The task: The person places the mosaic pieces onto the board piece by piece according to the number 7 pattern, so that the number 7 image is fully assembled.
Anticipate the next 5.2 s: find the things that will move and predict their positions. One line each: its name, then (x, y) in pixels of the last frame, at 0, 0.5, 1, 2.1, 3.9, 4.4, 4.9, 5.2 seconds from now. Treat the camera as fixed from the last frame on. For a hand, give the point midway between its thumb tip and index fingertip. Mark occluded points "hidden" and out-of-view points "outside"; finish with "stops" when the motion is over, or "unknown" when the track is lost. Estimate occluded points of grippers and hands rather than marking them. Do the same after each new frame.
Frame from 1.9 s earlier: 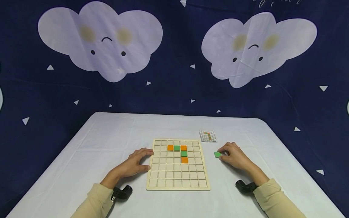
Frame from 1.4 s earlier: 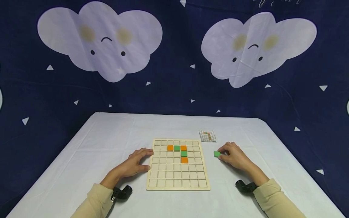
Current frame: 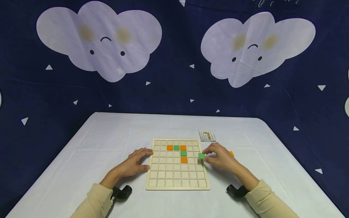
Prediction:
green square mosaic tile: (202, 156) (197, 159) (193, 162) (186, 164) (184, 166) stops
right hand: (204, 157) (199, 161) (195, 163) (188, 166) (186, 168) (190, 163) (198, 157) (203, 155)

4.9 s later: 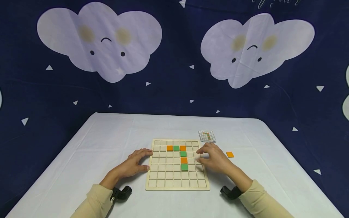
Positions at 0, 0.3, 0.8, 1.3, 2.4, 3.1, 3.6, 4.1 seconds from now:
right hand: (198, 157) (203, 155) (212, 154) (221, 153) (230, 153) (232, 155) stops

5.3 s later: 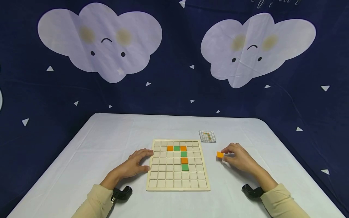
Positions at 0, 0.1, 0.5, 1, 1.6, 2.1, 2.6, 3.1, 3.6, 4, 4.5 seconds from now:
orange square mosaic tile: (220, 155) (219, 155) (213, 157) (206, 159) (198, 164) (194, 168) (191, 171) (188, 173) (186, 175) stops
right hand: (224, 156) (222, 156) (217, 158) (210, 160) (201, 165) (197, 169) (193, 172) (190, 175) stops

